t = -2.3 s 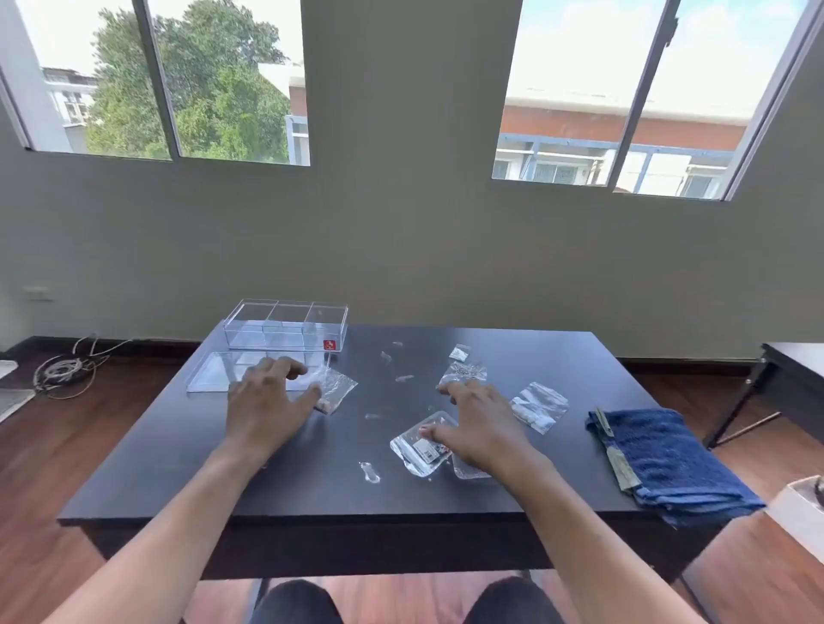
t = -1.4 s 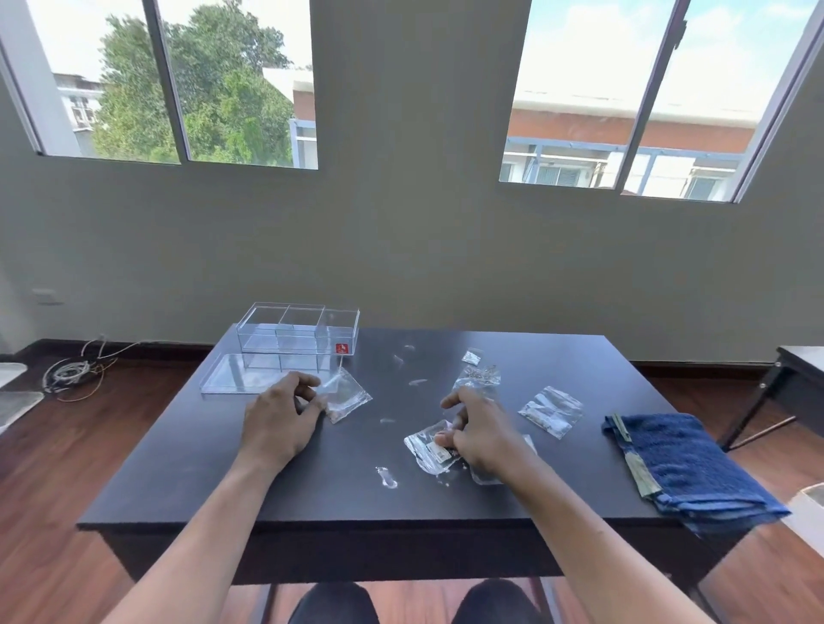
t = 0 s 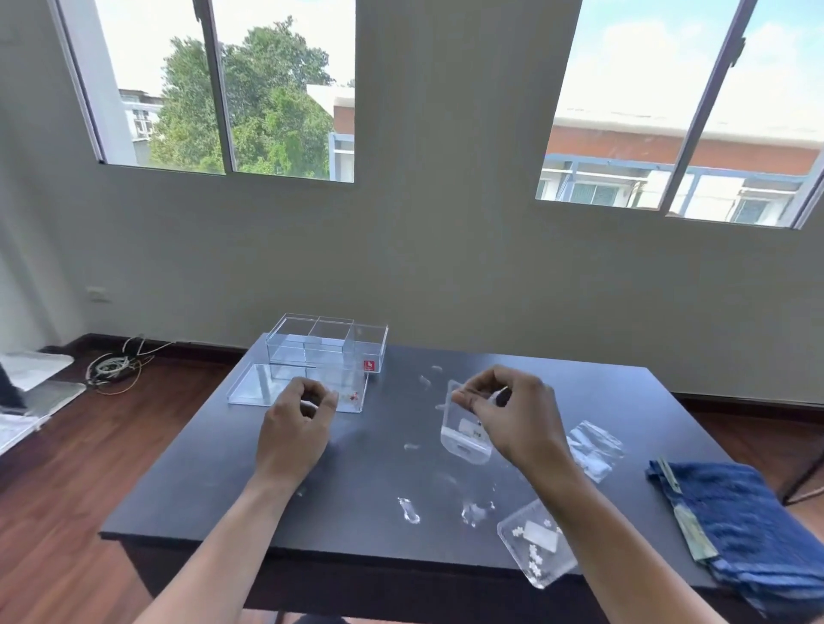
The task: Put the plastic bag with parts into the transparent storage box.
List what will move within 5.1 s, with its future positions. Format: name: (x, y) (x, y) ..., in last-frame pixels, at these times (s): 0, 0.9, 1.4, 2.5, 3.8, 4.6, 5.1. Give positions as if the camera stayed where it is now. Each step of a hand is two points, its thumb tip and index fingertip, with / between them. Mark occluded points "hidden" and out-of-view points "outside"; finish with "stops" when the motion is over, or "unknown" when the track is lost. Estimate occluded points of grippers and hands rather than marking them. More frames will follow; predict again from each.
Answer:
clear plastic bag with brownish parts: (313, 403) (325, 335) (330, 343) hidden hidden hidden (316, 358)
clear plastic bag with label and metal parts: (466, 423) (358, 332) (354, 339) (352, 350) stops
left hand: (333, 394)/(327, 401) (303, 343)/(313, 338) (329, 353)/(327, 337) (337, 343)/(338, 338) (331, 338)/(323, 363) (350, 351)/(357, 367) (506, 505)/(493, 480)
right hand: (455, 395)/(469, 400) (371, 338)/(366, 334) (354, 359)/(360, 345) (349, 358)/(359, 361) (351, 364)/(353, 356) (374, 350)/(372, 333) (541, 420)/(534, 404)

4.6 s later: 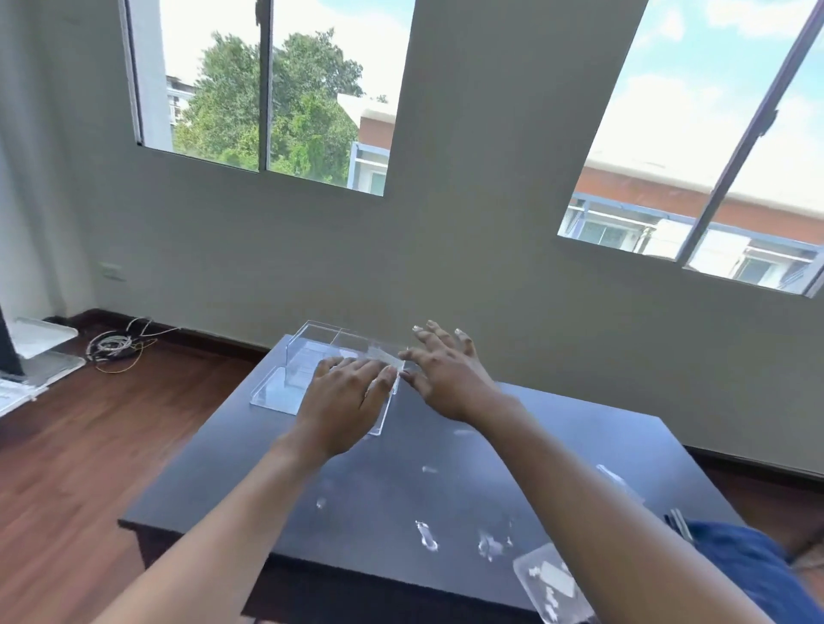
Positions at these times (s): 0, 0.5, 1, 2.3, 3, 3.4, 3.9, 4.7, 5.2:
clear plastic bag with white parts: (555, 585) (555, 585) (573, 571) (319, 303) (315, 331) (302, 340) hidden hidden hidden
clear zip bag with long parts: (619, 484) (611, 491) (603, 498) (420, 356) (352, 337) (334, 349) (340, 359) (345, 363) (345, 365)
left hand: (385, 367)/(386, 383) (532, 544)/(516, 516) (585, 569)/(584, 518) (310, 315)/(309, 310) (318, 344)/(328, 338) (330, 347)/(322, 330) (327, 348)/(324, 344) (316, 344)/(314, 355) (308, 342)/(304, 354)
right hand: (404, 368)/(401, 351) (563, 459)/(555, 441) (599, 491)/(618, 461) (436, 357)/(446, 379) (377, 332)/(367, 320) (354, 345)/(347, 339) (342, 362)/(348, 369) (340, 370)/(346, 365) (341, 373)/(347, 365)

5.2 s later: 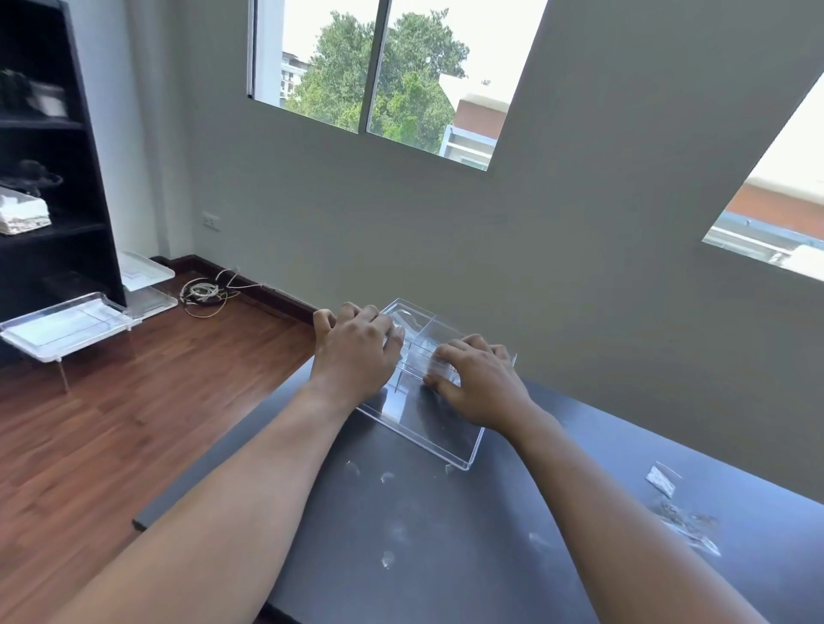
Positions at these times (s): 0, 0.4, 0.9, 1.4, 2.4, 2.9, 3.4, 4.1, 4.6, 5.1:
tiny plastic bag with white parts: (663, 480) (663, 480) (663, 480) (663, 480) (663, 480) (663, 480) (663, 480) (663, 480) (663, 477) (648, 486)
small clear bag with screws: (688, 525) (688, 525) (688, 525) (688, 525) (688, 525) (688, 525) (688, 525) (688, 525) (756, 557) (793, 491)
left hand: (393, 326)/(384, 339) (393, 324)/(383, 341) (392, 323)/(381, 340) (400, 328)/(388, 342) (395, 330)/(381, 354) (396, 337)/(396, 336) (489, 403)/(491, 381) (659, 471)/(656, 468) (668, 480)/(651, 472) (655, 491)/(643, 483)
right hand: (426, 372)/(434, 362) (429, 374)/(439, 363) (428, 380)/(438, 372) (422, 380)/(424, 345) (426, 377)/(429, 357) (437, 375)/(438, 351) (658, 457)/(648, 434) (765, 540)/outside (805, 557)/outside outside

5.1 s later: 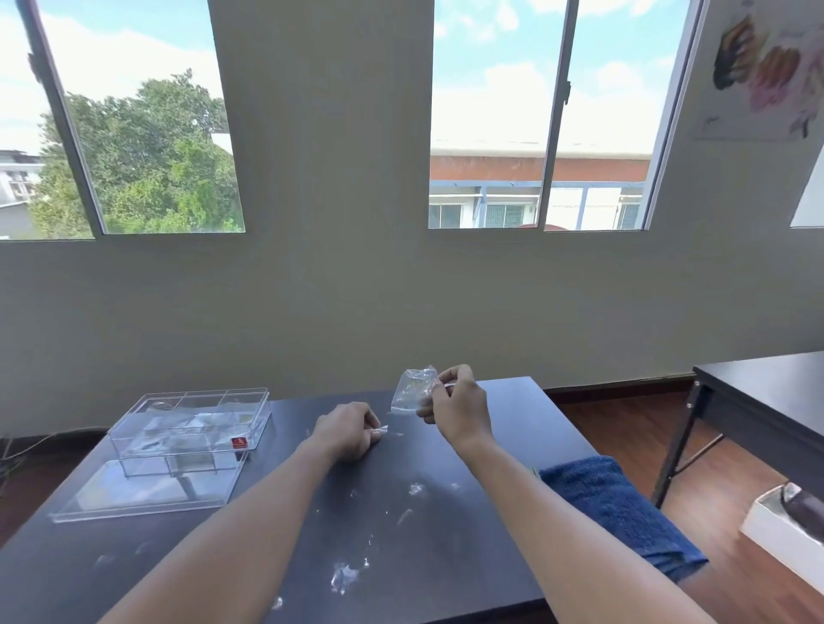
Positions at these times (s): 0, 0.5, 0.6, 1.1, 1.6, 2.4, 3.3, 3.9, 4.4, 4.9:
tiny plastic bag with white parts: (380, 430) (291, 394) (259, 388) (131, 401) (154, 419) hidden hidden hidden hidden hidden
small clear bag with screws: (415, 391) (347, 379) (322, 381) (225, 410) (230, 417) (214, 411) (208, 408) (214, 421) stops
left hand: (382, 431)/(374, 430) (281, 399)/(286, 396) (248, 394)/(255, 389) (122, 407)/(127, 395) (134, 419)/(152, 410) (146, 418)/(149, 437) (145, 419)/(148, 443) (144, 419)/(144, 449) stops
right hand: (445, 385)/(442, 386) (357, 393)/(360, 392) (331, 389)/(335, 393) (238, 407)/(230, 398) (211, 417)/(229, 407) (216, 385)/(207, 387) (185, 422)/(227, 437) (226, 375)/(224, 389) (201, 418)/(201, 412) (222, 414)/(218, 411)

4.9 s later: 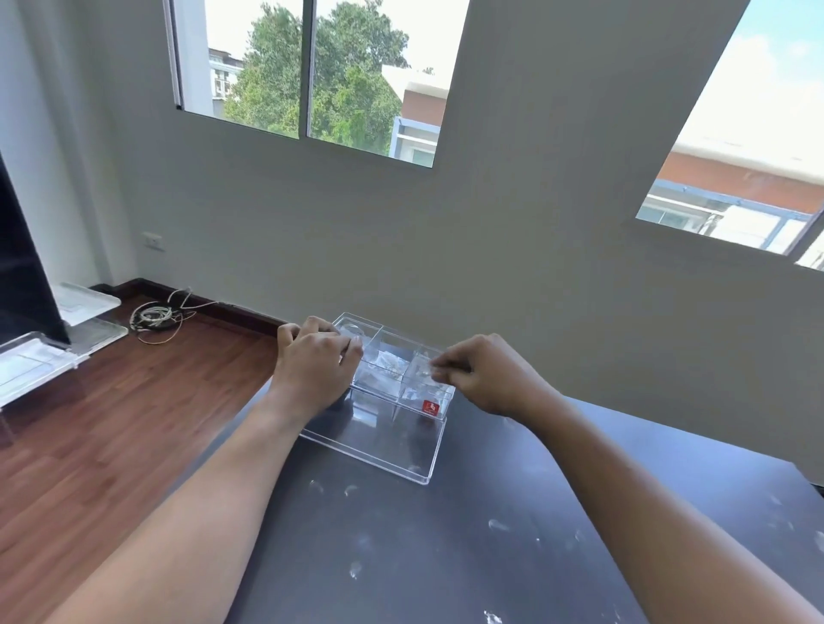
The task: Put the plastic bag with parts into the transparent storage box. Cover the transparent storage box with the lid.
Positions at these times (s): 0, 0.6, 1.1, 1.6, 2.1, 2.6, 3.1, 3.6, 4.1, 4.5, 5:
small clear bag with screws: (424, 377) (414, 359) (423, 307) (399, 369) (401, 370) (405, 385) (407, 383) (406, 384) (415, 378) stops
flat transparent lid: (368, 439) (368, 439) (368, 439) (368, 439) (368, 439) (368, 439) (368, 439) (368, 439) (368, 439) (358, 435) (362, 389)
left hand: (353, 341)/(342, 372) (354, 340)/(343, 369) (355, 339)/(343, 367) (354, 340)/(340, 370) (352, 340)/(339, 370) (356, 341)/(342, 370) (354, 341)/(340, 370) (353, 342)/(342, 372) (355, 341)/(342, 371) (354, 342)/(342, 365) (327, 299)/(327, 324)
right hand: (438, 372)/(431, 365) (429, 368)/(425, 376) (452, 338)/(455, 338) (427, 365)/(424, 386) (420, 355)/(424, 372) (430, 356)/(440, 384) (427, 398)/(448, 404) (429, 392)/(426, 377) (432, 390)/(412, 371) (381, 468)/(398, 460) (426, 392)/(431, 407)

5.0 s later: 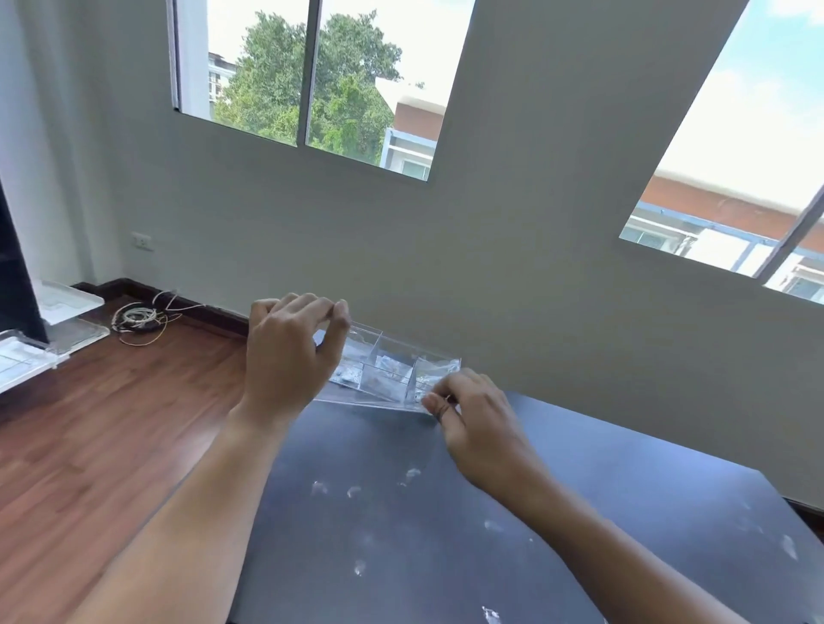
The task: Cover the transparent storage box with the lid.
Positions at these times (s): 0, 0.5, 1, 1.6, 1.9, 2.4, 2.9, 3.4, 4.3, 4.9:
flat transparent lid: (367, 392) (401, 375) (412, 353) (397, 332) (408, 368) (406, 377) (406, 343) (394, 345) (391, 357) (388, 360)
left hand: (336, 305)/(334, 329) (319, 295)/(343, 334) (310, 288)/(335, 322) (362, 330)/(338, 288) (379, 357)/(344, 300) (385, 390)/(355, 306) (385, 371)/(341, 293) (383, 370)/(334, 298) (380, 379)/(342, 323) (363, 351)/(346, 328)
right hand: (429, 396)/(433, 411) (460, 329)/(462, 339) (456, 330)/(457, 318) (417, 373)/(442, 308) (408, 388)/(437, 320) (421, 356)/(430, 352) (433, 315)/(433, 328) (396, 358)/(412, 322) (375, 391)/(389, 328) (374, 385)/(392, 330)

